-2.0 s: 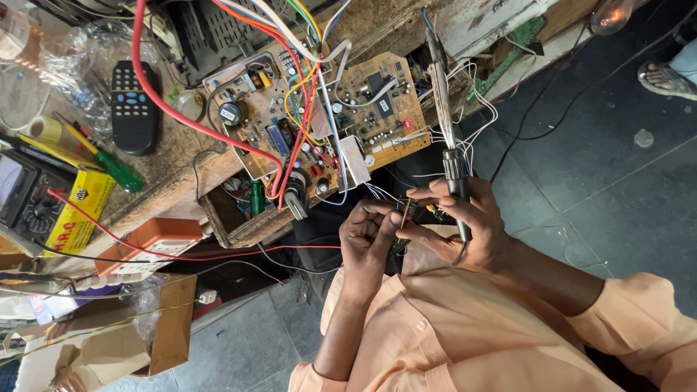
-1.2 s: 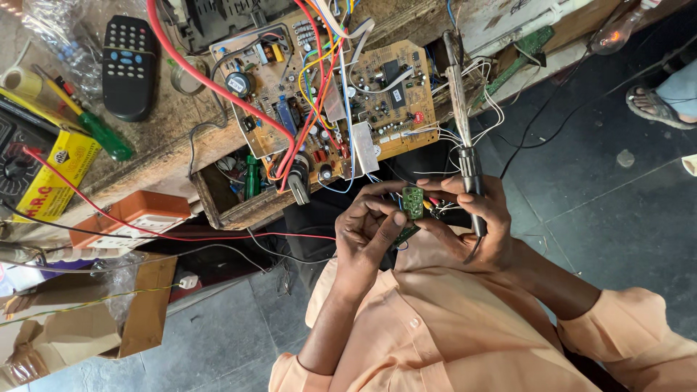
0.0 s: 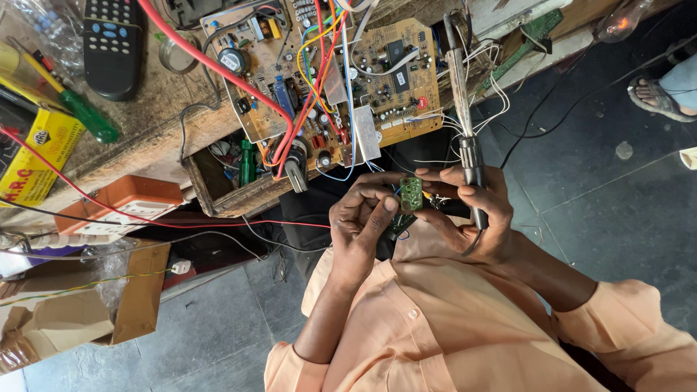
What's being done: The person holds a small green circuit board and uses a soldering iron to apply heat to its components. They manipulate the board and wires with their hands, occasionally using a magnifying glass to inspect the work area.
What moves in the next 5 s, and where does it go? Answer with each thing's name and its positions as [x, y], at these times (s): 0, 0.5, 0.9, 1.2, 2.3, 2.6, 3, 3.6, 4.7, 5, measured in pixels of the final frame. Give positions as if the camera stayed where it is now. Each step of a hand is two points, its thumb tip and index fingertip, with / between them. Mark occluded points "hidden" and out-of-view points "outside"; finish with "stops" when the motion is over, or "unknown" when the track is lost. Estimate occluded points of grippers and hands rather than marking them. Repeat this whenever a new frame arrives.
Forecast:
soldering iron: [468, 145] [462, 147] [458, 149] [454, 149] [441, 149] [452, 149] [457, 141] [451, 139] [504, 164] [548, 194]
small green circuit board: [412, 194] [411, 194] [407, 193] [405, 193] [401, 192] [401, 192] [401, 190] [400, 190] [391, 187] [390, 186]
black module with green circuit board: [402, 225] [402, 225] [402, 225] [402, 225] [400, 225] [400, 227] [397, 230] [387, 234] [391, 227] [393, 225]
left hand: [392, 203]/[396, 204] [399, 208]/[399, 210] [406, 204]/[404, 208] [403, 203]/[403, 208] [395, 201]/[394, 204] [390, 199]/[390, 204] [387, 199]/[387, 206] [388, 199]/[387, 203] [392, 206]/[390, 208] [392, 205]/[391, 208]
right hand: [419, 215]/[462, 188] [418, 215]/[459, 191] [416, 216]/[452, 192] [414, 216]/[450, 193] [415, 213]/[439, 193] [417, 213]/[445, 192] [424, 204]/[455, 182] [425, 202]/[453, 181] [535, 224]/[522, 195] [605, 230]/[587, 186]

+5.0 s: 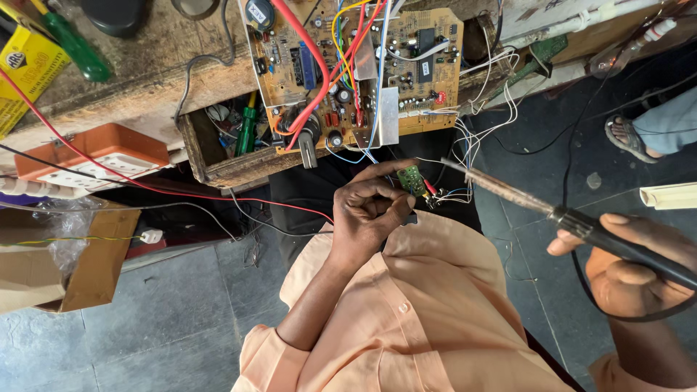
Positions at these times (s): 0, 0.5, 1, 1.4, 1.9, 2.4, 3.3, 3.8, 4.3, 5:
soldering iron: [566, 218] [536, 207] [542, 186] [540, 182] [542, 172] [539, 192] [522, 201] [522, 206] [527, 206] [583, 192]
right hand: [616, 262]/[606, 217] [597, 221]/[575, 203] [606, 187]/[575, 195] [604, 177]/[571, 186] [593, 161]/[574, 174] [613, 195]/[577, 197] [588, 216]/[568, 192] [588, 220]/[571, 192] [597, 220]/[585, 195] [655, 258]/[636, 216]

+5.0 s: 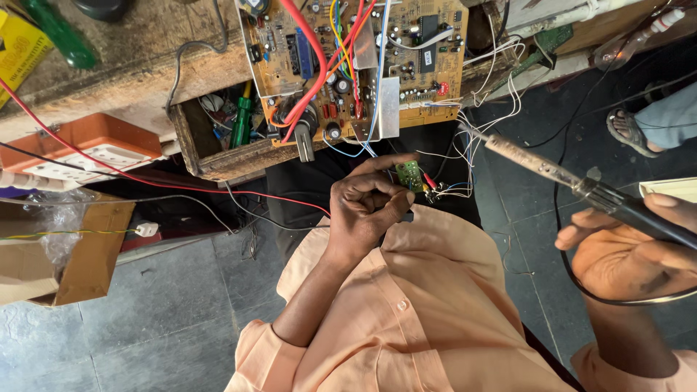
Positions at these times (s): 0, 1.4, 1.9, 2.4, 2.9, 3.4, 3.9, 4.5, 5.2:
soldering iron: [587, 188] [520, 129] [506, 157] [492, 180] [494, 161] [480, 194] [450, 215] [425, 236] [420, 243]
small green circuit board: [409, 175] [460, 170] [465, 184] hidden hidden hidden hidden hidden hidden
black module with green circuit board: [406, 217] [408, 216] [411, 211] [417, 212] [415, 202] [412, 196] [402, 200] [394, 216] [398, 216]
left hand: [408, 195]/[406, 199] [395, 204]/[404, 179] [391, 203]/[387, 166] [385, 185]/[383, 170] [382, 181]/[384, 170] [387, 186]/[383, 170] [377, 193]/[380, 191] [375, 214]/[379, 211] [385, 216]/[387, 212]
right hand: [659, 257]/[640, 214] [452, 192]/[512, 162] [461, 201]/[495, 183] [438, 241]/[492, 211] [439, 221]/[492, 192] [427, 221]/[467, 224] [439, 248]/[431, 219] [420, 266]/[419, 226] [418, 270]/[405, 239]

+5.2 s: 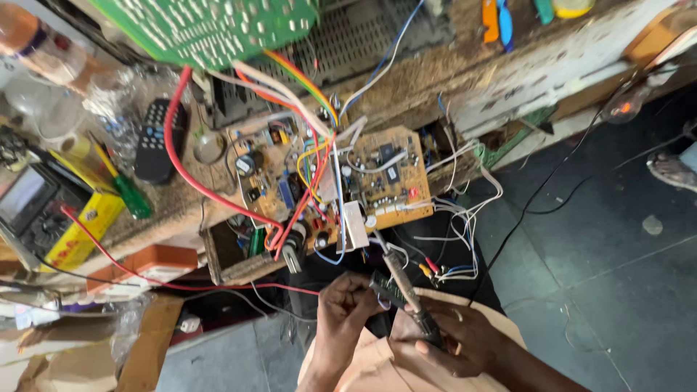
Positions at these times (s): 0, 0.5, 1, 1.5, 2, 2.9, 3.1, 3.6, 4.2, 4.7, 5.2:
soldering iron: [419, 314] [440, 314] [428, 272] [442, 240] [440, 245] [426, 217] [425, 215] [423, 253] [411, 272] [462, 275] [459, 272]
black module with green circuit board: [390, 291] [393, 292] [394, 286] [403, 275] [395, 271] [390, 260] [388, 261] [390, 275] [368, 272] [359, 274] [352, 273]
left hand: [375, 294]/[376, 290] [376, 286]/[377, 279] [379, 284]/[379, 273] [383, 283]/[381, 274] [383, 285]/[381, 278] [384, 275]/[378, 268] [384, 278]/[376, 269] [370, 270]/[372, 262] [352, 270]/[356, 254] [341, 272]/[350, 249] [334, 265]/[349, 251]
right hand: [422, 342]/[406, 312] [436, 342]/[422, 309] [410, 308]/[420, 291] [409, 290]/[440, 270] [411, 286]/[435, 273] [396, 278]/[428, 246] [400, 277]/[433, 241] [395, 286]/[409, 287] [395, 303]/[399, 305] [489, 305]/[459, 292] [509, 295]/[496, 265]

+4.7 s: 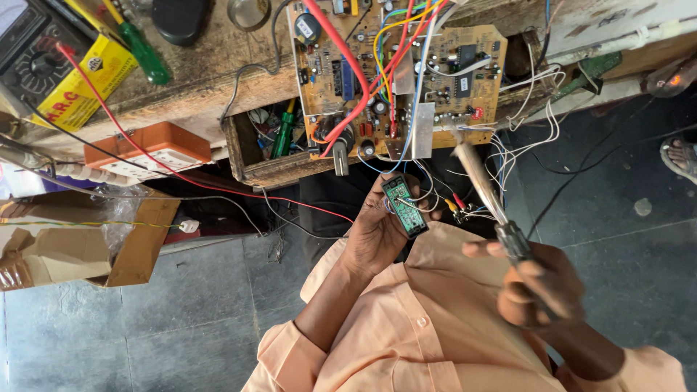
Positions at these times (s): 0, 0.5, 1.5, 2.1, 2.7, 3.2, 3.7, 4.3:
soldering iron: [509, 232] [525, 228] [532, 185] [528, 209] [506, 211] [505, 211] [569, 209] [490, 197]
black module with green circuit board: [404, 206] [394, 204] [391, 212] [393, 206] [394, 207] [394, 207] [401, 212] [413, 219]
left hand: [386, 199]/[398, 177] [377, 190]/[396, 179] [371, 190]/[390, 185] [370, 185]/[397, 184] [375, 186]/[396, 186] [375, 185]/[396, 187] [388, 187]/[397, 190] [399, 192]/[409, 195]
right hand: [530, 268]/[500, 249] [584, 265]/[574, 230] [565, 176]/[540, 192] [587, 214]/[561, 202] [559, 222]/[539, 202] [557, 223]/[537, 199] [646, 249]/[625, 208] [441, 231]/[472, 226]

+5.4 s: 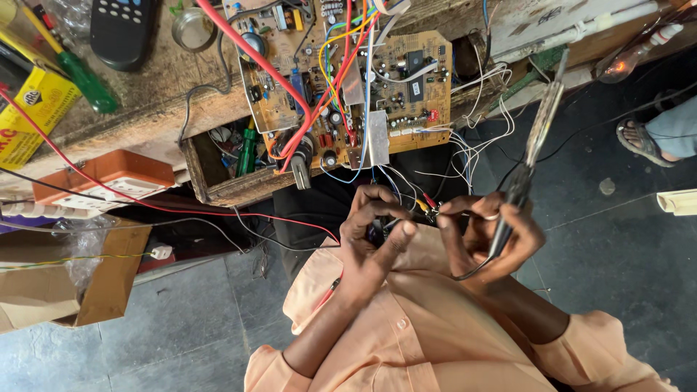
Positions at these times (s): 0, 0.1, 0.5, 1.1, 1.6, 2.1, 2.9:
soldering iron: [523, 176] [509, 188] [508, 162] [560, 129] outside outside [501, 178]
round yellow flux tin: hidden hidden hidden outside outside [583, 76] [443, 200]
left hand: [411, 221]/[406, 214] [418, 221]/[412, 215] [424, 225]/[422, 217] [421, 225]/[418, 217] [412, 221]/[406, 215] [411, 210]/[403, 205] [420, 206]/[415, 199]
right hand: [443, 215]/[505, 207] [436, 221]/[492, 219] [439, 219]/[494, 198] [495, 180]/[556, 152] outside [565, 127]/[675, 94] [435, 225]/[473, 210]

